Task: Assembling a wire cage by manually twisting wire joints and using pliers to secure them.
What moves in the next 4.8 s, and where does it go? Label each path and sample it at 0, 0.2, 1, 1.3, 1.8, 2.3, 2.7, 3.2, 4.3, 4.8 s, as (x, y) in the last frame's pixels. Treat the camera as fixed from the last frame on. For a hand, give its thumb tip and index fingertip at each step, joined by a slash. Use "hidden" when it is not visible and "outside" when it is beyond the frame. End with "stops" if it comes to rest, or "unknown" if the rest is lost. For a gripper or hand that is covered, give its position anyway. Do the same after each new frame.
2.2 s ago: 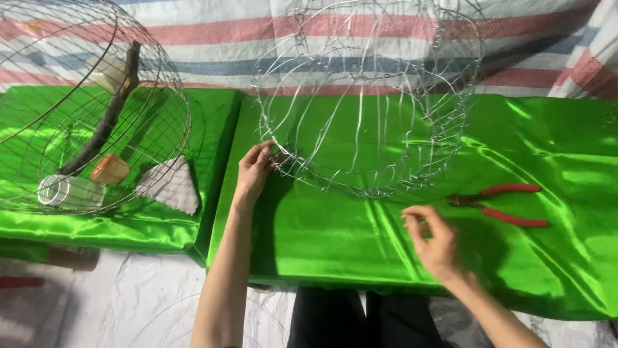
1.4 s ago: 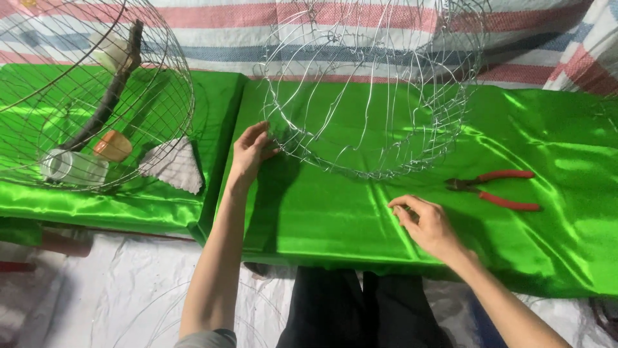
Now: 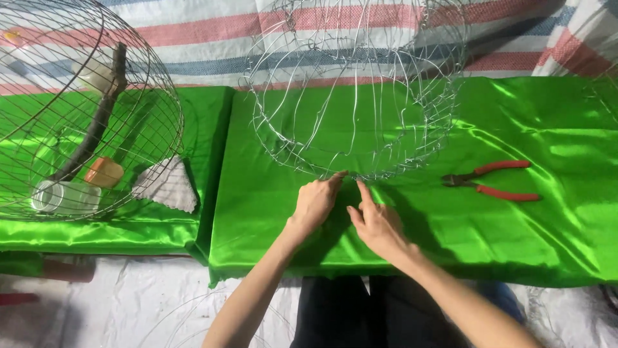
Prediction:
silver wire cage frame: (357, 70) (354, 71) (352, 65) (352, 61) (350, 57) (350, 59) (350, 58) (350, 58) (357, 70) (356, 70)
left hand: (338, 184)/(345, 176) (330, 188)/(338, 172) (329, 179)/(335, 171) (339, 175)/(337, 170) (341, 175)/(337, 167) (342, 173)/(336, 168) (343, 172)/(336, 169) (339, 170)/(335, 169) (327, 197)/(330, 179) (315, 190)/(304, 174)
right hand: (351, 212)/(356, 184) (346, 207)/(350, 178) (344, 188)/(349, 173) (341, 181)/(350, 171) (342, 177)/(352, 169) (343, 176)/(350, 170) (346, 172)/(349, 173) (342, 177)/(348, 163) (380, 203)/(376, 192) (361, 190)/(361, 178)

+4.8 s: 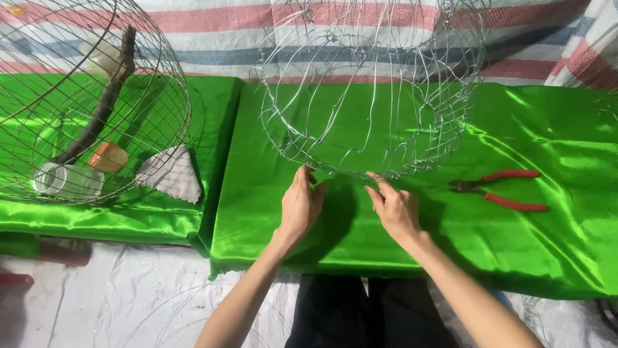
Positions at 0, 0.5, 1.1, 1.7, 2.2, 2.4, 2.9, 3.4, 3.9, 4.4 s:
silver wire cage frame: (373, 68) (372, 68) (371, 63) (372, 61) (373, 57) (374, 52) (375, 57) (379, 62) (394, 77) (394, 77)
left hand: (322, 188)/(312, 171) (325, 177)/(328, 166) (324, 173)/(328, 164) (324, 172)/(328, 163) (324, 170)/(322, 160) (323, 170)/(323, 159) (324, 173)/(323, 166) (324, 178)/(322, 183) (324, 193)/(321, 186) (311, 211)/(293, 180)
right hand: (369, 190)/(369, 179) (367, 187)/(361, 176) (369, 180)/(366, 175) (372, 177)/(370, 174) (380, 176)/(377, 174) (383, 170)/(378, 170) (376, 176)/(373, 173) (393, 201)/(387, 185) (561, 240)/(555, 229) (532, 306)/(528, 293)

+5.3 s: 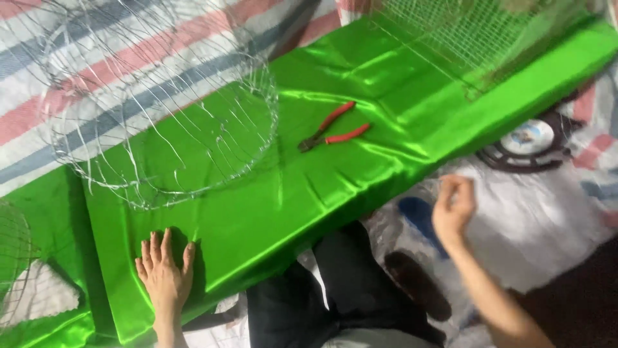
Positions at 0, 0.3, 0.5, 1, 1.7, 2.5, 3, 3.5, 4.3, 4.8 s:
silver wire cage frame: (154, 99) (154, 99) (154, 99) (154, 99) (166, 91) (156, 86) (147, 83) (143, 78) (136, 73) (128, 71)
left hand: (190, 248)/(166, 231) (198, 255)/(171, 239) (172, 255)/(161, 243) (186, 236)/(181, 224) (202, 203)/(208, 197) (194, 192)/(201, 190) (187, 189)/(190, 189) (170, 182)/(179, 176) (177, 183)/(178, 174) (171, 183)/(161, 173)
right hand: (452, 181)/(444, 182) (346, 149)/(340, 123) (346, 150)/(336, 125) (330, 146)/(321, 125) (237, 203)/(234, 191) (224, 179)/(228, 178) (219, 171)/(211, 168) (217, 165)/(208, 164) (213, 160)/(202, 159) (210, 156)/(199, 156)

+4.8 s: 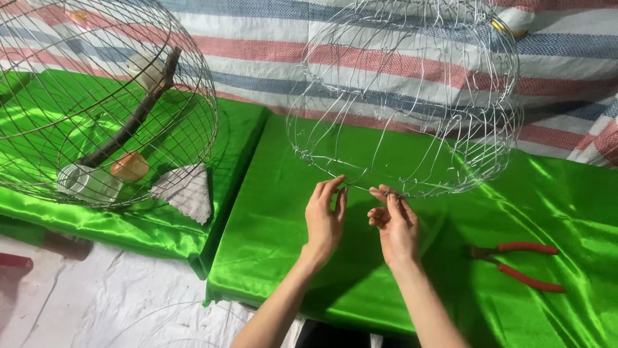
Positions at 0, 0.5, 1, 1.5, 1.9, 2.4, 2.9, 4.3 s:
red-handled pliers: (505, 259) (505, 259) (505, 259) (505, 259) (503, 262) (505, 265) (511, 261) (379, 198)
right hand: (393, 197)/(383, 188) (416, 225)/(411, 210) (526, 265)/(527, 238) (540, 265)/(532, 248) (544, 266)/(531, 244) (510, 279)/(512, 259) (536, 258)/(516, 256) (382, 217)/(387, 201)

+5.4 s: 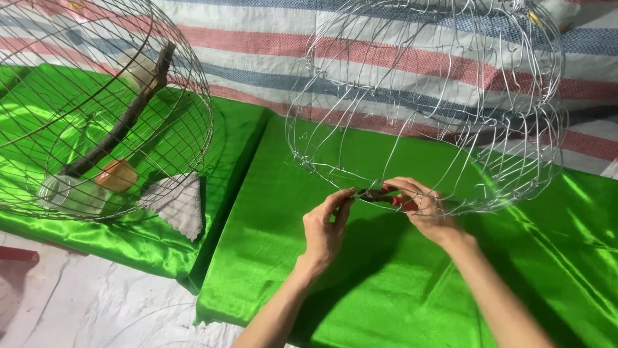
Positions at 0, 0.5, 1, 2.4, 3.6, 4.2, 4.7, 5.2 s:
red-handled pliers: (392, 197) (397, 232) (408, 235) (398, 221) (395, 199) (396, 196) (396, 199) (399, 204)
left hand: (349, 202)/(352, 193) (351, 203)/(350, 191) (352, 206)/(356, 194) (358, 206)/(361, 198) (360, 204)/(362, 195) (359, 202)/(361, 193) (360, 203)/(361, 194) (363, 205)/(365, 195)
right hand: (400, 205)/(385, 186) (407, 252)/(401, 232) (407, 267)/(417, 249) (411, 242)/(421, 247) (403, 210)/(391, 190) (398, 201)/(389, 185) (399, 200)/(396, 191) (400, 213)/(398, 203)

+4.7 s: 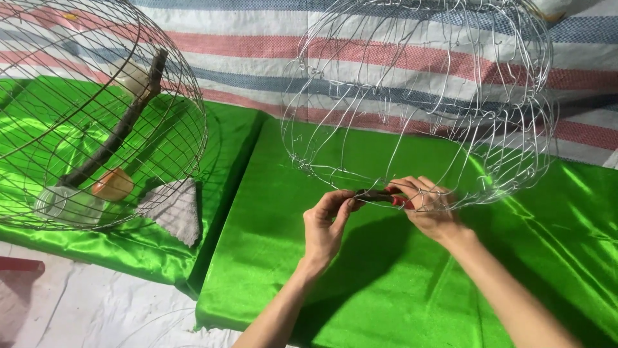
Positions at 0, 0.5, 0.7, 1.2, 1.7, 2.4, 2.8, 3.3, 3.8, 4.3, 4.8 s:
silver wire cage frame: (421, 99) (422, 98) (423, 97) (423, 95) (424, 93) (416, 97) (415, 97) (411, 102) stops
red-handled pliers: (393, 197) (396, 202) (396, 201) (400, 202) (401, 211) (399, 241) (418, 245) (414, 242) (412, 240) (414, 240) (480, 248)
left hand: (354, 203)/(355, 193) (357, 204)/(359, 194) (353, 204)/(360, 196) (362, 194)/(371, 183) (365, 194)/(379, 185) (370, 200)/(380, 195) (379, 207)/(378, 191) (381, 209)/(373, 205) (383, 208)/(379, 204) stops
right hand: (395, 197)/(392, 189) (397, 211)/(394, 201) (396, 205)/(393, 194) (401, 209)/(396, 200) (399, 223)/(399, 224) (398, 241)/(395, 260) (418, 247)/(420, 268) (417, 249)/(419, 270) (414, 246)/(416, 267) (415, 248)/(416, 264) (475, 274)/(481, 260)

